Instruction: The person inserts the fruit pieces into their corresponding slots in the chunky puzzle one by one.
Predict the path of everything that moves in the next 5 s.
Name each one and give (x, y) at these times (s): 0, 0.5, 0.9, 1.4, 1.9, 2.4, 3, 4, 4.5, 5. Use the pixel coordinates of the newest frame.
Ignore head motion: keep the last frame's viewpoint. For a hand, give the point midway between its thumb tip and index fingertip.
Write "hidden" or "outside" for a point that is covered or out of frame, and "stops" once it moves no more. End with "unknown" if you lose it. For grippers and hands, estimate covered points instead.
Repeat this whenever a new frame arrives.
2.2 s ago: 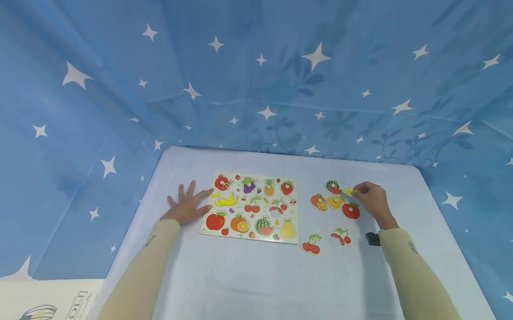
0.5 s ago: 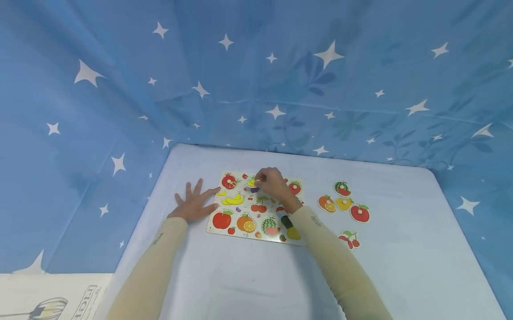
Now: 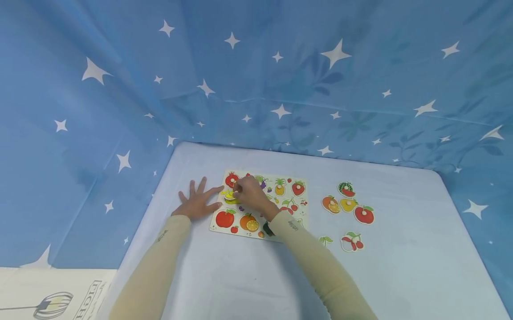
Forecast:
right hand: (237, 195) (236, 200) (235, 201) (235, 199) (240, 189) (264, 185) (311, 193) (324, 242) (322, 247) (325, 242)

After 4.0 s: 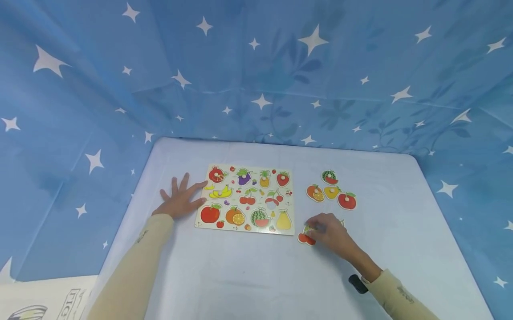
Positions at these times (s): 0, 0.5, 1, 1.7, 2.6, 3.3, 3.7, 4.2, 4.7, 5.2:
red cherries puzzle piece: (305, 236) (304, 236) (305, 232) (299, 216) (269, 203) (245, 199) (243, 198) (244, 198) stops
right hand: (310, 230) (308, 235) (311, 230) (303, 215) (274, 203) (253, 197) (248, 197) (247, 196) (247, 195) (256, 186)

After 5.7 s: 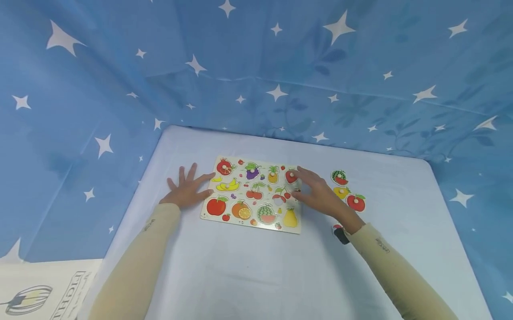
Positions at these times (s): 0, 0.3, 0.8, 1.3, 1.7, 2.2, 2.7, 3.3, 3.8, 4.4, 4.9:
red and white lychee puzzle piece: (338, 228) (338, 228) (338, 228) (338, 228) (343, 230) (341, 230) (333, 220) (314, 205) (299, 196) (281, 196) (279, 198)
right hand: (296, 183) (315, 189) (341, 208) (345, 227) (346, 232) (346, 230) (339, 217) (319, 201) (303, 193) (283, 191) (282, 193)

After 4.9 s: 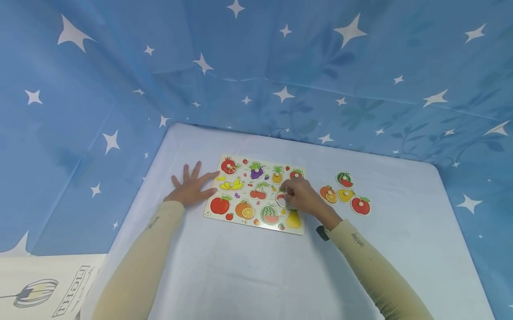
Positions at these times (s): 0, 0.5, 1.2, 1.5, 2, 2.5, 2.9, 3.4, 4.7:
right hand: (286, 194) (286, 195) (288, 187) (297, 180) (331, 175) (357, 179) (364, 182) (362, 183) (365, 199)

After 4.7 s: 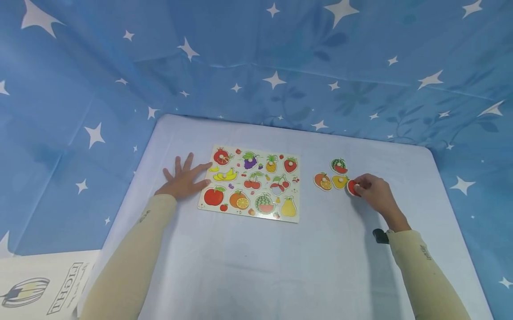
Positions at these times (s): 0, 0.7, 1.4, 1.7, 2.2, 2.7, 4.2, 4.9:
red apple puzzle piece: (354, 188) (340, 178) (308, 170) (289, 169) (255, 173) (225, 187) (210, 197) (213, 196)
right hand: (359, 185) (345, 177) (312, 169) (294, 168) (259, 174) (228, 186) (211, 194) (231, 169)

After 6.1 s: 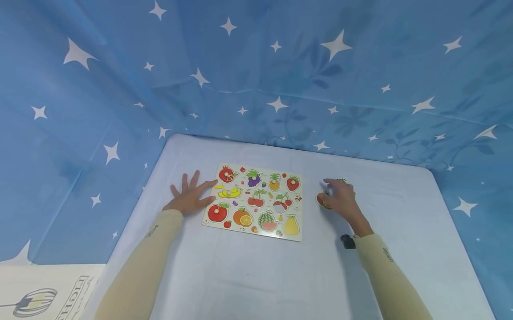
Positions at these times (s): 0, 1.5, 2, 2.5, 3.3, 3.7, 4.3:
orange fruit puzzle piece: (323, 200) (317, 194) (301, 192) (274, 196) (244, 213) (237, 217) (239, 217)
right hand: (326, 188) (322, 192) (305, 190) (279, 194) (248, 210) (241, 216) (243, 216)

